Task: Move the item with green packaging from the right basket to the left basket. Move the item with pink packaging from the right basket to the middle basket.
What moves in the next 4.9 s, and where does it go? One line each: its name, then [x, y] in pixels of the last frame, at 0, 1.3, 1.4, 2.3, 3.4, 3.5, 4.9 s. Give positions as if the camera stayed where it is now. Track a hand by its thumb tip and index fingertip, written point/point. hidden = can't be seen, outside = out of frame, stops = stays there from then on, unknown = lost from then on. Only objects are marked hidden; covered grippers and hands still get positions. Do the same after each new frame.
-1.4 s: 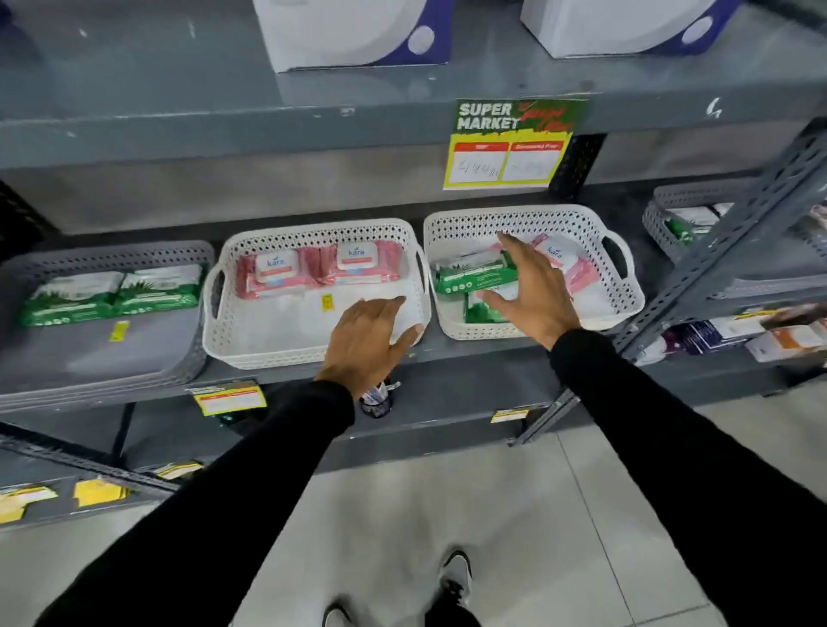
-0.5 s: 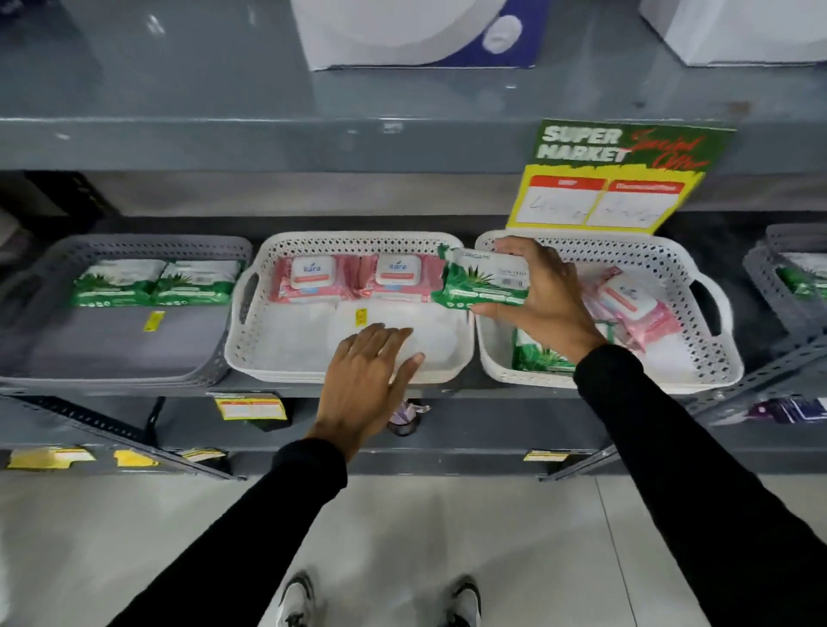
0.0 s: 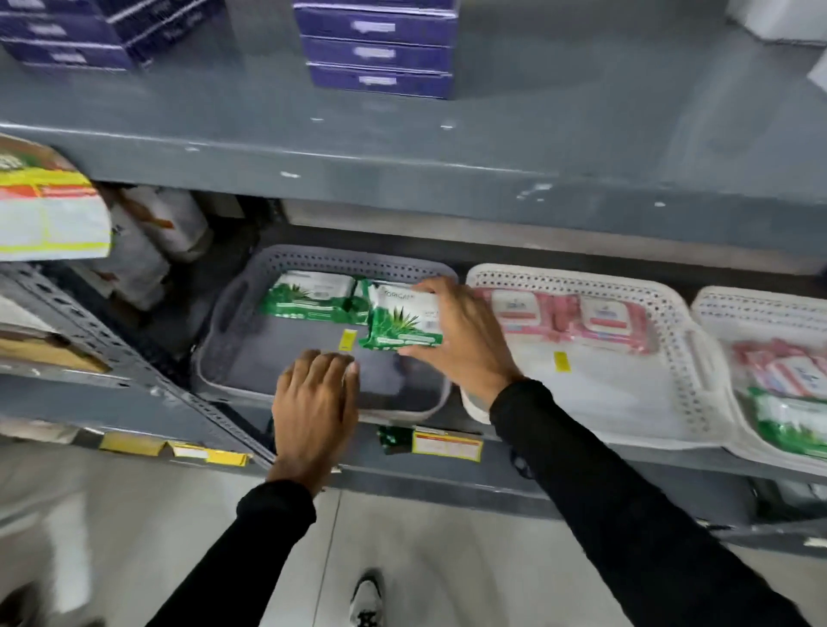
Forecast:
green wet wipes pack: [402, 317] [379, 328] stops
green wet wipes pack: [792, 424] [799, 428] [789, 426] [474, 295] [292, 318] stops
pink Kara wipes pack: [783, 371] [783, 371] [783, 371] [783, 371] [783, 371] [783, 371] [512, 351]
left hand: [346, 364]/[343, 369] [711, 454]/[675, 432] [701, 450]/[672, 434] [412, 375]/[400, 352] [540, 405]/[531, 369] [597, 425]/[582, 388] [547, 427]/[526, 405]
right hand: [404, 356]/[421, 293] [822, 458]/[813, 385] [819, 455]/[808, 390] [457, 327]/[475, 269] [603, 327]/[612, 279] [683, 356]/[698, 305] [536, 382]/[533, 321]

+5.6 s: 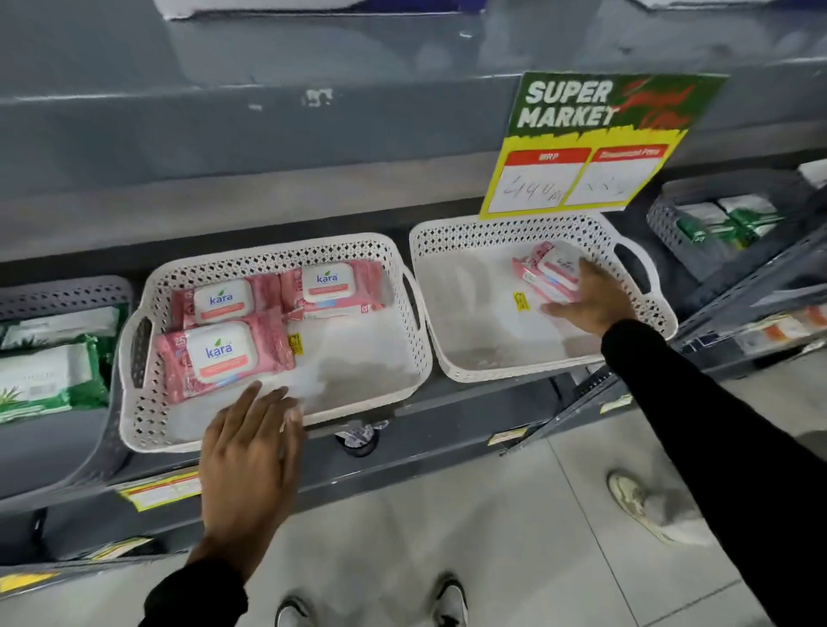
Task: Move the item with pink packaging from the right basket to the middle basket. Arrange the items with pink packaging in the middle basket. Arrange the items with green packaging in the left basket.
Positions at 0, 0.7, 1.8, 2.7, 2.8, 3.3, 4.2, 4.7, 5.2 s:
green wet wipes pack: [44, 380] [44, 380] [44, 380] [44, 380] [44, 380] [27, 380] outside [53, 415] outside
pink Kara wipes pack: [224, 354] [224, 354] [238, 368] [235, 367] [227, 367] stops
pink Kara wipes pack: [558, 271] [335, 313] [333, 344] stops
left hand: [288, 413]/[289, 402] [290, 412]/[290, 404] [239, 396]/[240, 341] [247, 319]/[241, 289] [240, 315]/[236, 284] outside outside outside outside
right hand: [539, 306]/[576, 270] [364, 349]/[349, 288] [335, 369]/[320, 317] [308, 303]/[318, 265] [289, 297]/[301, 257] [15, 407]/[13, 332] outside [9, 362]/[48, 322] outside

